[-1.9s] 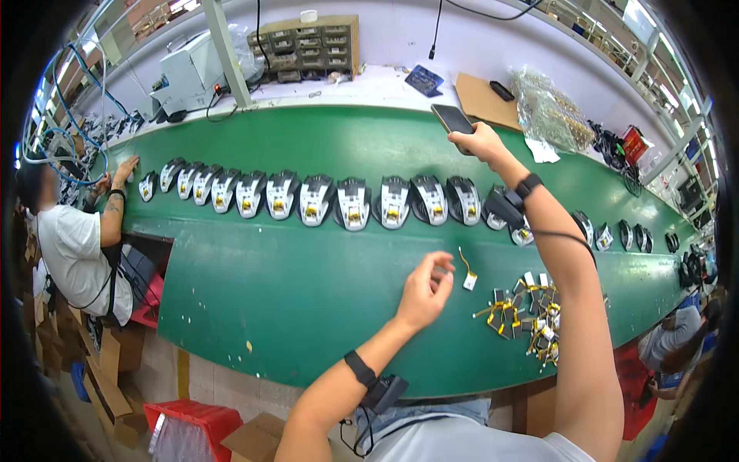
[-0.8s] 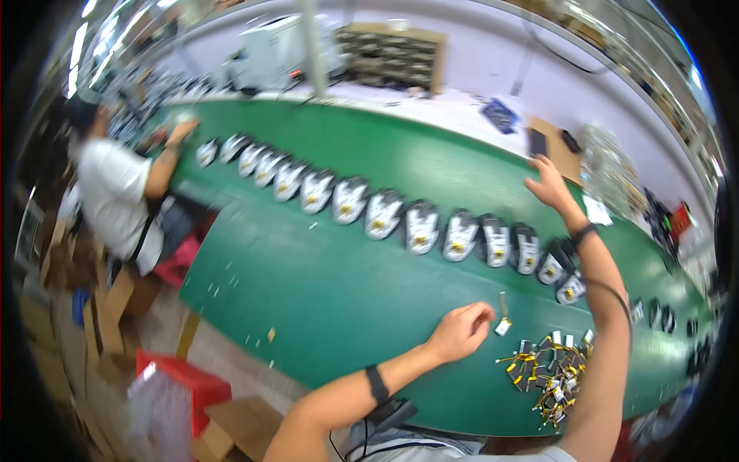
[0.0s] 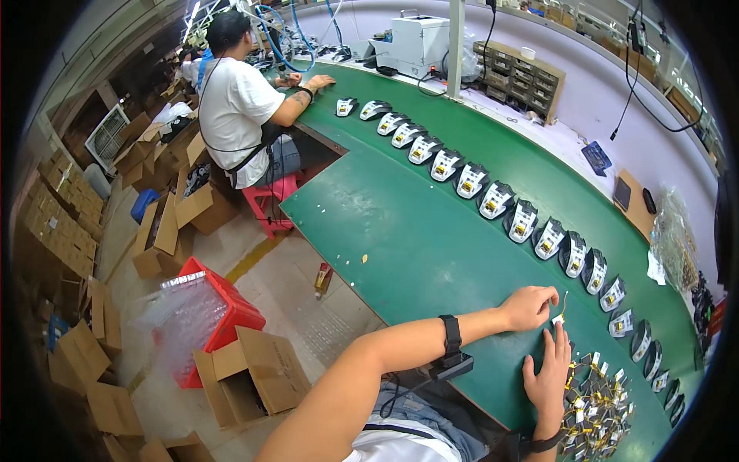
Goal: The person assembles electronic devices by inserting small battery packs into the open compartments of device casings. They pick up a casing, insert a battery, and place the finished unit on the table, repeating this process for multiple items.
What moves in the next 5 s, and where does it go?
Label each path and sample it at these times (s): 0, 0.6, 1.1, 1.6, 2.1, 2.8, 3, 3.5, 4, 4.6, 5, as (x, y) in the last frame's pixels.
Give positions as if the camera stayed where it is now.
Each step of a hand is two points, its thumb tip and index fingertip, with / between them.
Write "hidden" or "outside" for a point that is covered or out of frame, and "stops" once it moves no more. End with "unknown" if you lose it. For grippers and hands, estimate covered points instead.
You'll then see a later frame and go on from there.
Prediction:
black and silver mouse casing: hidden hidden hidden hidden hidden hidden hidden hidden outside hidden (564, 318)
black and silver mouse casing: hidden hidden hidden hidden hidden hidden hidden hidden hidden outside (554, 369)
left hand: (546, 308)/(553, 301) (531, 320)/(547, 303) (552, 351)/(575, 332) (571, 381)/(593, 364) outside outside outside outside outside outside (558, 331)/(548, 259)
right hand: (532, 362)/(551, 334) (532, 420)/(559, 405) (545, 414)/(563, 405) (544, 437)/(552, 439) outside outside outside outside outside unknown

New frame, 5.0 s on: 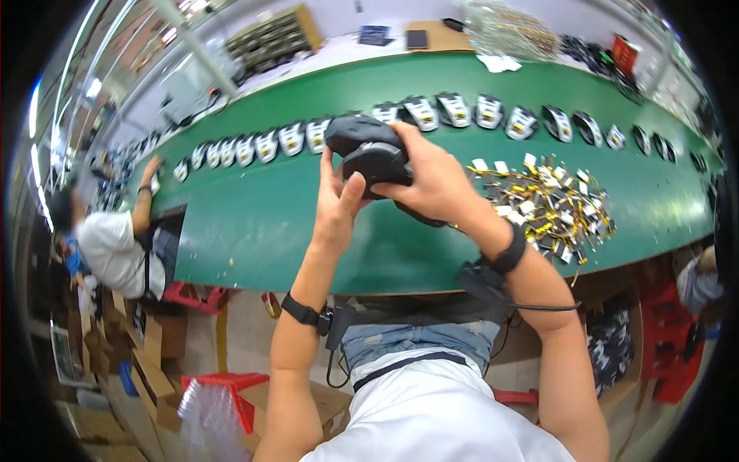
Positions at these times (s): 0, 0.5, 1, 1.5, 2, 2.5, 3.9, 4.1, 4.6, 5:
black and silver mouse casing: (378, 165) (338, 227) (358, 214) (360, 224) (365, 201) (342, 172) (344, 177) (344, 177) (356, 185) (349, 180)
black and silver mouse casing: (418, 208) (324, 245) (310, 215) (289, 222) stops
black and white mouse casing: (356, 133) (310, 212) (284, 203) (264, 212) stops
left hand: (357, 178)/(333, 141) (336, 242)/(297, 200) (316, 233)/(289, 199) (371, 227)/(339, 203) (370, 220)/(359, 172) (326, 164)/(340, 156) (327, 160)/(355, 161) (332, 157)/(353, 162) (334, 162)/(352, 163) (333, 163)/(351, 163)
right hand: (387, 185)/(395, 124) (354, 234)/(315, 205) (390, 232)/(355, 195) (435, 159)/(445, 150) (387, 154)/(392, 151) (368, 175)/(375, 175) (366, 195)/(363, 186) (367, 197)/(363, 189) (371, 200)/(365, 195) (374, 208)/(367, 204)

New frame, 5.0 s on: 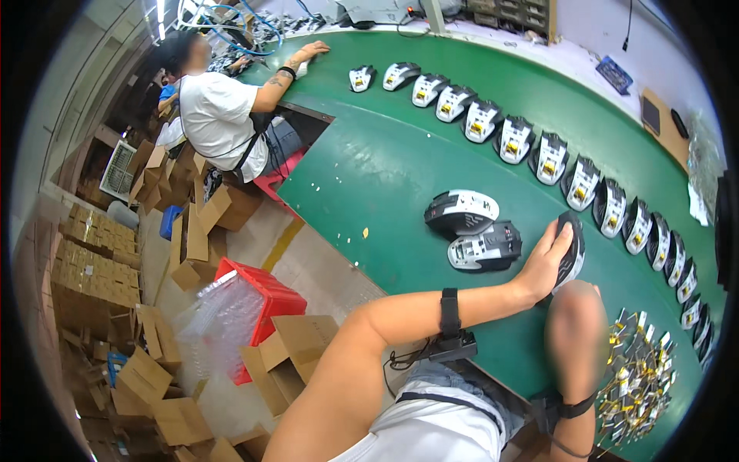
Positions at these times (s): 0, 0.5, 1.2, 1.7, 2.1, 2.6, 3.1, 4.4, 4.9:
black and silver mouse casing: (566, 251) (576, 237) (586, 247) (583, 252) (580, 251) (566, 231) (564, 243) (555, 244) (548, 239)
small battery pack with yellow tape and wire: hidden hidden (566, 318) (559, 328) (556, 328) (604, 276) (573, 270) (554, 273) (554, 265)
left hand: (566, 223)/(575, 231) (568, 218)/(582, 215) (577, 248)/(585, 204) (577, 248)/(586, 207) (572, 246)/(584, 202) (553, 209)/(568, 191) (552, 210)/(573, 215) (542, 205)/(575, 231) (535, 200)/(570, 223)
right hand: (567, 301)/(568, 297) (579, 294)/(580, 284) (582, 285)/(570, 282) (579, 287)/(570, 283) (580, 287)/(570, 283) (599, 271)/(602, 259) (574, 270)/(579, 250) (556, 279)/(569, 276) (561, 279)/(571, 271)

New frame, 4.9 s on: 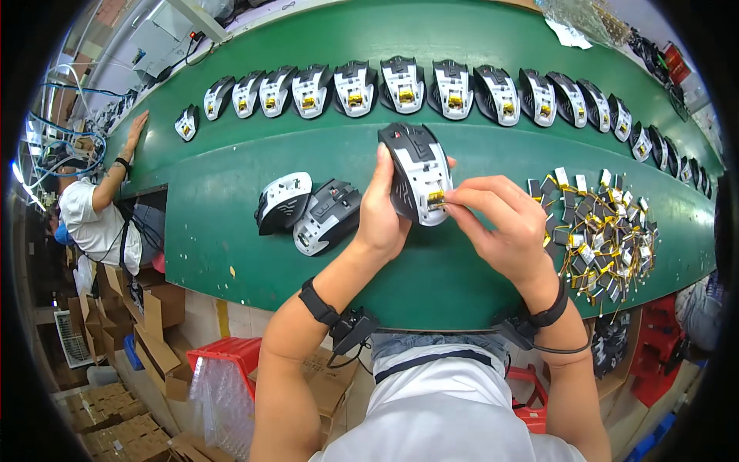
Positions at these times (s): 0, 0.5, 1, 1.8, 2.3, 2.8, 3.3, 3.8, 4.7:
black and silver mouse casing: (417, 173) (398, 172) (387, 168) (386, 169) (332, 160) (166, 160) (178, 148) (182, 138) (182, 138)
black and silver mouse casing: (327, 216) (327, 216) (327, 216) (327, 216) (327, 216) (327, 216) (327, 216) (327, 216) (266, 197)
small battery pack with yellow tape and wire: (436, 200) (419, 188) (407, 188) (408, 193) (355, 193) (170, 164) (174, 153) (178, 143) (178, 143)
left hand: (374, 146)/(432, 143) (359, 150)/(412, 142) (347, 149)/(401, 136) (344, 145)/(404, 133) (299, 132)/(352, 115) (172, 139)/(171, 151) (188, 133)/(179, 148) (185, 140)/(170, 151) (285, 211)/(251, 178)
right hand: (453, 210)/(457, 197) (424, 225)/(421, 197) (433, 230)/(412, 198) (440, 214)/(421, 198) (430, 211)/(419, 190) (413, 229)/(405, 212) (409, 224)/(404, 215) (402, 240)/(389, 217) (574, 241)/(579, 222)

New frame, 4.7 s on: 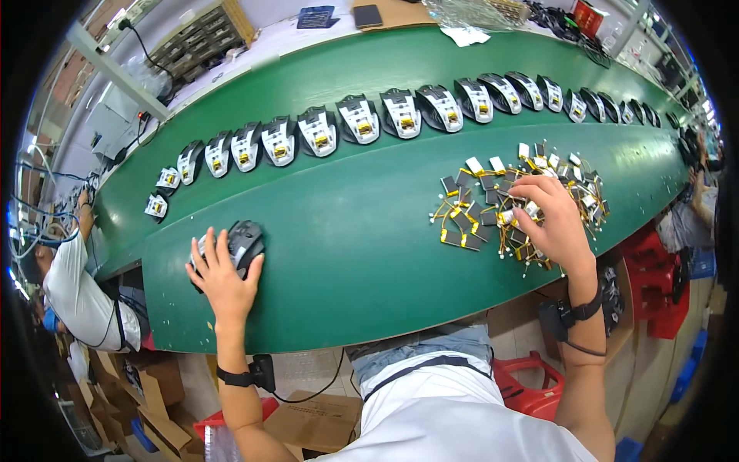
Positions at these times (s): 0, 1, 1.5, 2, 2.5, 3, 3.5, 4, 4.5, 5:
black and silver mouse casing: (241, 246) (321, 169) (333, 187) (345, 193) (340, 198) (337, 200) (317, 191) (329, 196) (319, 205) (317, 208)
small battery pack with yellow tape and wire: hidden hidden (401, 210) (422, 224) (416, 227) (410, 230) (404, 233) (383, 234) (361, 232) hidden
left hand: (260, 258)/(225, 233) (298, 155)/(321, 153) (315, 168)/(326, 157) (338, 183)/(340, 163) (332, 191)/(336, 168) (327, 192)/(332, 170) (294, 172)/(317, 163) (303, 175)/(327, 162) (288, 185)/(315, 176) (287, 187)/(313, 180)
right hand: (518, 211)/(517, 193) (387, 161)/(391, 164) (383, 187)/(387, 189) (391, 184)/(392, 186) (384, 188)/(376, 191) (376, 203)/(369, 203) (371, 199)/(375, 202) (368, 202)/(371, 200) (337, 228)/(333, 224) (332, 230)/(328, 227)

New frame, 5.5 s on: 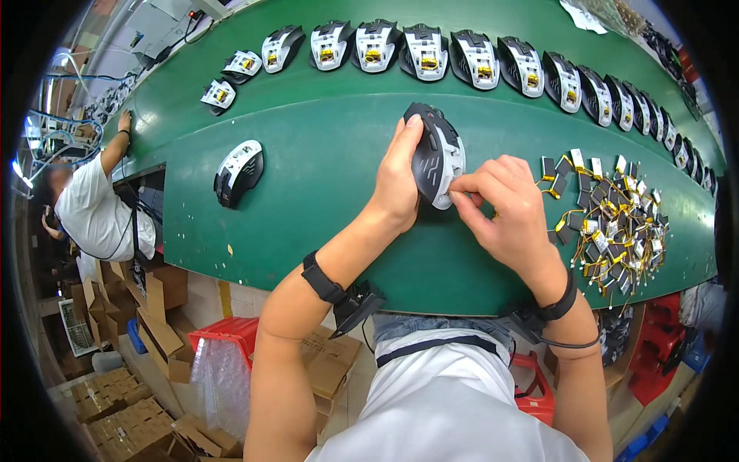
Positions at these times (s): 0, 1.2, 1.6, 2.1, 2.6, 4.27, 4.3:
black and silver mouse casing: (436, 156) (419, 128) (421, 133) (415, 145) (415, 152) (404, 142) (410, 145)
small battery pack with yellow tape and wire: hidden (484, 204) (478, 216) (461, 243) (466, 252) (506, 166) (511, 160)
left hand: (408, 118)/(439, 118) (387, 107)/(405, 88) (384, 120)/(392, 76) (373, 123)/(400, 76) (371, 136)/(403, 76) (355, 113)/(401, 80) (360, 113)/(407, 82)
right hand: (461, 195)/(466, 196) (454, 194)/(451, 169) (455, 178)/(454, 183) (451, 186)/(427, 198) (444, 200)/(424, 210) (486, 162)/(487, 138) (489, 162)/(489, 136)

